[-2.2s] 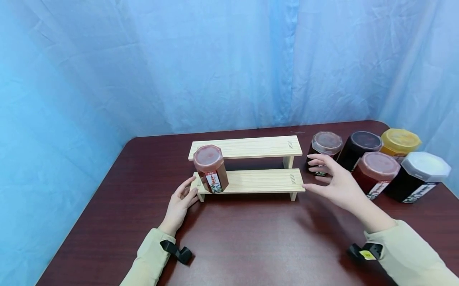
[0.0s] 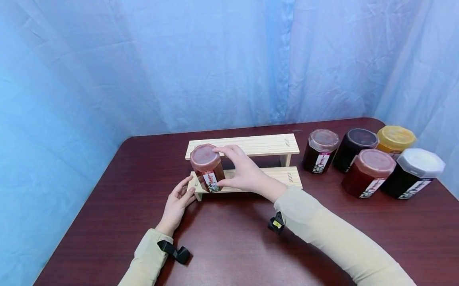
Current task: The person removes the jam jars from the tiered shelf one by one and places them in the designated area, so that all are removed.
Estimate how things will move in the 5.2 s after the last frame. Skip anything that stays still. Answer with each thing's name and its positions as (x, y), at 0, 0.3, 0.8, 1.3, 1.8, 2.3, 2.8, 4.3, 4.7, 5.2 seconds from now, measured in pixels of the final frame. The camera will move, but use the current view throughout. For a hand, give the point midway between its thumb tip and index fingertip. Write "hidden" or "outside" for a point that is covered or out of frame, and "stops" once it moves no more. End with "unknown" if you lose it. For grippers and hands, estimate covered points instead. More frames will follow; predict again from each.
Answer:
red jam jar with pinkish lid: (208, 168) (208, 168) (208, 168) (208, 168) (208, 168) (211, 170) (218, 172) (261, 172) (279, 171) (305, 172)
right hand: (219, 167) (215, 168) (213, 168) (211, 168) (212, 168) (216, 170) (223, 172) (267, 172) (287, 171) (311, 173)

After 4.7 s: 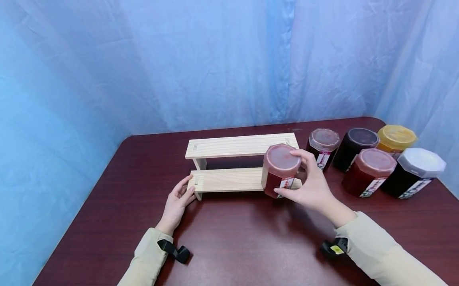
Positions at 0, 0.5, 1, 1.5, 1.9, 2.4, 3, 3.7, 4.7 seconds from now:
red jam jar with pinkish lid: (280, 170) (305, 171) (320, 172) (326, 176) (327, 179) (328, 178) (330, 177) (328, 175) (328, 173)
right hand: (287, 171) (312, 172) (327, 173) (331, 175) (330, 176) (332, 175) (333, 175) (332, 171) (335, 170)

